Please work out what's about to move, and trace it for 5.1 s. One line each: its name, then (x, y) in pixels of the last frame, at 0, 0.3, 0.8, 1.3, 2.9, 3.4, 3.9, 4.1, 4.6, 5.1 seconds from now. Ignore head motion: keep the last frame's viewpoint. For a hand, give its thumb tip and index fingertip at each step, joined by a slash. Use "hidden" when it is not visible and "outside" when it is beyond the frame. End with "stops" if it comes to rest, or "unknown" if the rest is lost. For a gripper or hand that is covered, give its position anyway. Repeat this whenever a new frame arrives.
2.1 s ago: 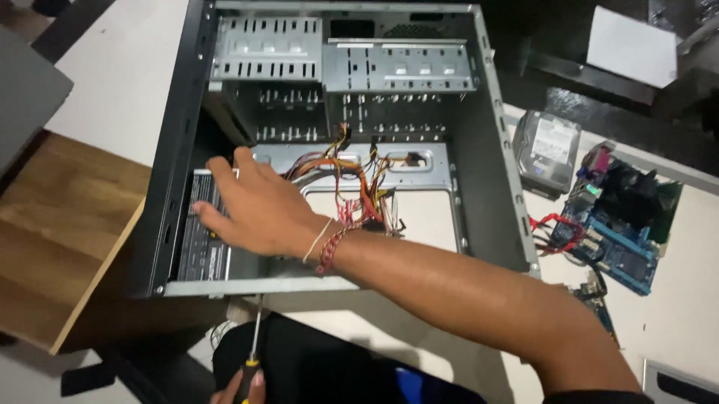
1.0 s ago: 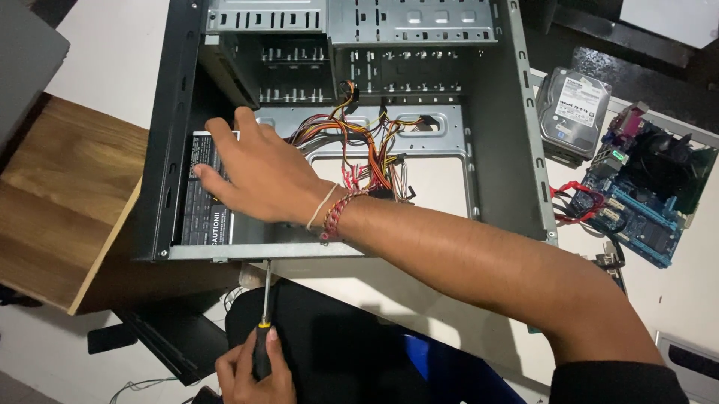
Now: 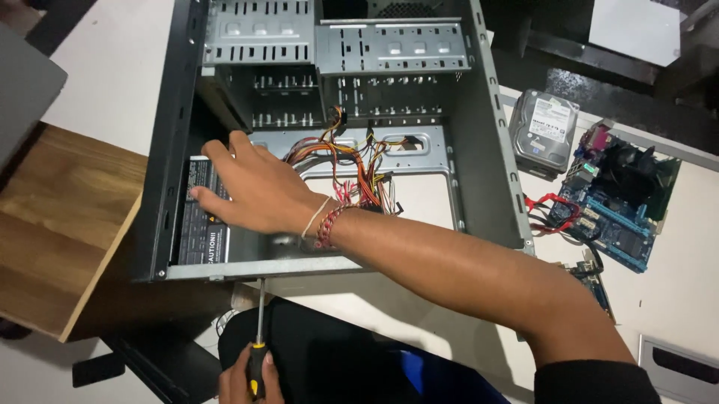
black and yellow screwdriver: (258, 343) (262, 342) (258, 341) (255, 336) hidden hidden hidden (259, 325) stops
left hand: (266, 353)/(250, 348) (251, 355)/(268, 355) (259, 348)/(250, 348) (245, 346)/(269, 335) unknown
right hand: (194, 191)/(209, 158) (193, 192)/(209, 160) (192, 190)/(207, 157) (192, 192)/(210, 159) (201, 187)/(211, 152) (201, 186)/(212, 151) (194, 190)/(216, 163) (193, 192)/(216, 166) (190, 178)/(204, 138) (240, 140)/(251, 106)

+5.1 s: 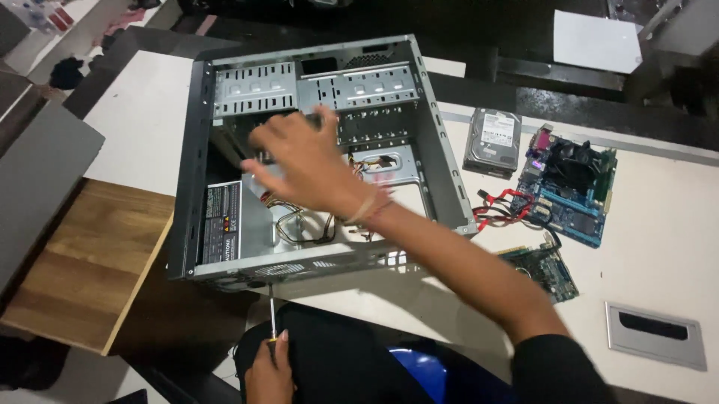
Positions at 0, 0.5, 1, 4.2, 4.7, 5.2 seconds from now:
black and yellow screwdriver: (273, 337) (275, 339) (153, 336) (242, 128) (257, 129) (260, 151)
open computer case: (319, 164) (319, 164) (320, 167) (256, 228) (271, 225) (267, 219)
left hand: (281, 332)/(285, 352) (286, 335)/(289, 357) (192, 293)/(173, 309) (224, 114)/(222, 108) (241, 114)/(236, 120) (265, 142)/(245, 141)
right hand: (245, 167)/(252, 144) (448, 175)/(439, 182) (467, 138)/(447, 164) unknown

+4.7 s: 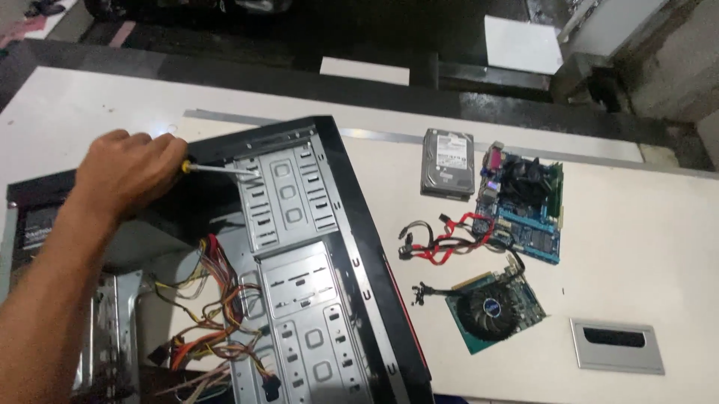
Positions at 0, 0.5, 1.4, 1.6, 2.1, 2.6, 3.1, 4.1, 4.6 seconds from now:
black and yellow screwdriver: (191, 166) (197, 194) (257, 280) (331, 342) (325, 326) (344, 338) stops
hard drive with blue circuit board: (449, 162) (449, 162) (440, 146) (446, 159) (466, 249) (385, 224) (222, 212) (139, 195) (149, 195)
left hand: (169, 152)/(163, 159) (202, 185)/(176, 187) (242, 270)/(253, 257) (337, 353)/(312, 320) (339, 327)/(330, 271) (347, 311)/(322, 266) (210, 285)/(186, 140) (132, 190)/(116, 193) (117, 183)/(115, 177)

